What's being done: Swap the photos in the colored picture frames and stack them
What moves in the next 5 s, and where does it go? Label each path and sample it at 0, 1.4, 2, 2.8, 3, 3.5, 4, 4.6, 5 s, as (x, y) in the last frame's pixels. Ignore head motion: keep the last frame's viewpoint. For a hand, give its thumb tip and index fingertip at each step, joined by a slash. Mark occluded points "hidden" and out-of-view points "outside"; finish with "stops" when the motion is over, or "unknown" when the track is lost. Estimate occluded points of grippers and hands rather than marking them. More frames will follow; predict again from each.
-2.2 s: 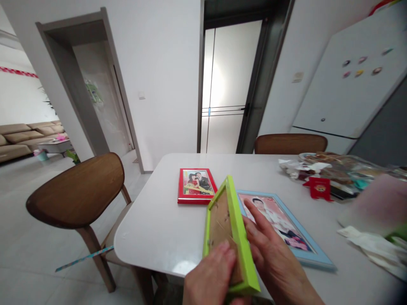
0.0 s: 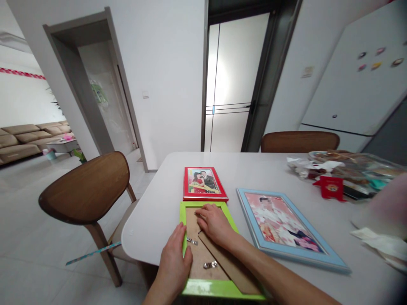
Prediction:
light brown backing board with stand: (210, 246) (210, 243) (157, 239) (149, 241) stops
photo of girl in yellow dress: hidden hidden (212, 242) (215, 243) (209, 235) (176, 243) (178, 244) (184, 224) (221, 241)
left hand: (185, 247)/(186, 226) (192, 245)/(186, 225) (147, 229)/(148, 233) (251, 302)/(238, 247) (222, 276)/(226, 243) (155, 265)/(151, 245) (167, 275)/(164, 250) (178, 254)/(181, 229) (191, 243)/(184, 225)
right hand: (198, 219)/(195, 217) (227, 255)/(216, 238) (233, 234)/(230, 221) (236, 230)/(236, 207) (231, 226)/(231, 205) (236, 233)/(230, 221) (215, 235)/(210, 220) (194, 216)/(189, 210) (231, 222)/(224, 213)

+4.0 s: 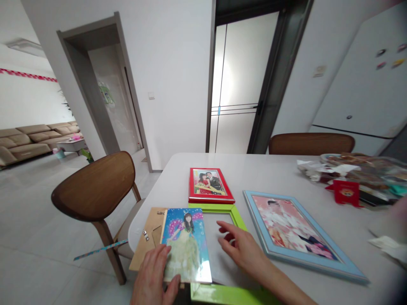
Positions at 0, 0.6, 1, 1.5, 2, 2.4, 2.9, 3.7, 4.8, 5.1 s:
light brown backing board with stand: (153, 239) (153, 239) (153, 239) (153, 239) (153, 239) (153, 239) (162, 239) (222, 243) stops
photo of girl in yellow dress: (185, 244) (191, 224) (229, 243) (225, 245) (230, 244) (226, 243) (223, 242) hidden hidden hidden
left hand: (174, 274)/(171, 250) (187, 254)/(189, 229) (199, 243)/(191, 225) (212, 280)/(207, 248) (215, 280)/(212, 250) (219, 286)/(216, 254) (148, 270)/(152, 241) (214, 285)/(214, 251) outside/(217, 267) outside/(217, 268)
right hand: (222, 237)/(217, 222) (202, 217)/(197, 211) (240, 225)/(232, 215) (234, 224)/(225, 214) (241, 228)/(230, 220) (234, 229)/(233, 225) (195, 249)/(192, 232) (256, 281)/(234, 255) (244, 236)/(239, 241) (242, 234)/(235, 235)

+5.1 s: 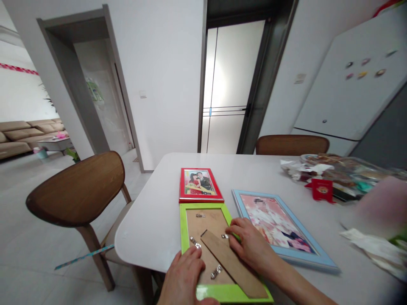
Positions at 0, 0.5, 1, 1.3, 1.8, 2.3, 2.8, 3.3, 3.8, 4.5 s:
lime green picture frame: (212, 248) (212, 248) (212, 248) (212, 248) (212, 248) (212, 248) (212, 248) (212, 247) (252, 224) (281, 221)
photo of girl in yellow dress: hidden hidden hidden hidden hidden hidden hidden hidden (259, 224) (280, 219)
left hand: outside/(205, 268) outside/(204, 276) outside/(204, 279) outside/(205, 280) outside/(205, 284) outside/(205, 285) outside/(202, 286) outside/(217, 280) (263, 282)/(241, 244) (252, 247)/(246, 223)
right hand: (229, 233)/(223, 234) (200, 209)/(202, 212) (202, 208)/(204, 212) (199, 208)/(203, 211) (197, 233)/(195, 238) (193, 242)/(191, 246) (228, 291)/(216, 293) (251, 243)/(243, 230) (260, 236)/(242, 220) (296, 215)/(293, 208)

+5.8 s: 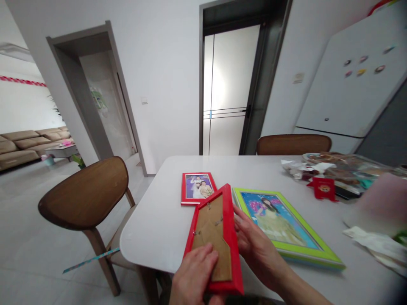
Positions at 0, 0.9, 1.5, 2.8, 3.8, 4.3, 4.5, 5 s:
red picture frame: (213, 241) (206, 257) (205, 253) (205, 253) (205, 253) (206, 249) (211, 246) (208, 247)
darker brown backing board with stand: (211, 240) (207, 255) (205, 252) (205, 252) (159, 241) (146, 243) stops
wedding photo of couple, red dress: (201, 185) (201, 185) (201, 185) (201, 185) (201, 185) (209, 244) (211, 236) (171, 235)
left hand: (216, 286)/(218, 253) (185, 256)/(184, 230) (185, 251)/(183, 229) (185, 249)/(183, 227) (150, 230)/(152, 234) (167, 245)/(163, 223) (229, 292)/(214, 237) (160, 246)/(149, 225)
right hand: (235, 215)/(226, 201) (226, 243)/(219, 240) (188, 241)/(188, 246) (208, 280)/(202, 280) (225, 237)/(221, 223) (229, 233)/(227, 205) (230, 220)/(234, 203) (230, 229)/(225, 206)

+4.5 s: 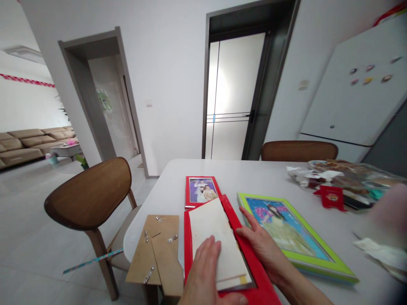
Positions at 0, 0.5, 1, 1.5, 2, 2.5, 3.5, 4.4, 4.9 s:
darker brown backing board with stand: (156, 250) (156, 250) (156, 250) (156, 250) (156, 250) (156, 250) (156, 250) (157, 247) (160, 237)
wedding photo of couple, red dress: (216, 241) (176, 239) (180, 251) (181, 247) (204, 238) (223, 253) (216, 247) (215, 251) (215, 251)
left hand: (237, 302)/(220, 243) (166, 250)/(154, 228) (159, 264)/(156, 244) (178, 287)/(188, 249) (193, 249)/(190, 237) (203, 280)/(202, 248) (207, 288)/(209, 256) (149, 287)/(159, 252) (145, 258)/(149, 248)
right hand: (237, 226)/(241, 209) (237, 235)/(231, 212) (238, 242)/(229, 232) (190, 237)/(184, 231) (221, 228)/(213, 222) (231, 235)/(221, 217) (225, 229)/(217, 209) (192, 262)/(184, 247) (156, 272)/(161, 235)

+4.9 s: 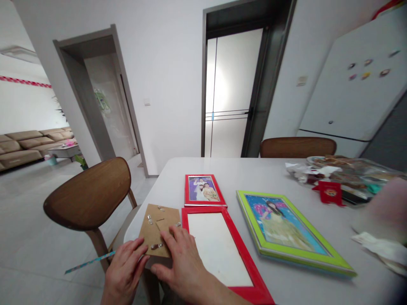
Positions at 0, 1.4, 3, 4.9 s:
red picture frame: (216, 252) (216, 252) (216, 252) (303, 209)
darker brown backing board with stand: (159, 236) (212, 245) (212, 245) hidden
wedding photo of couple, red dress: (216, 248) hidden hidden (273, 202)
left hand: (144, 256)/(149, 246) outside/(207, 282) outside/(205, 282) (261, 211)/(244, 199)
right hand: (155, 269)/(161, 233) (235, 240)/(227, 235) (198, 237)/(191, 239) (310, 209)/(306, 198)

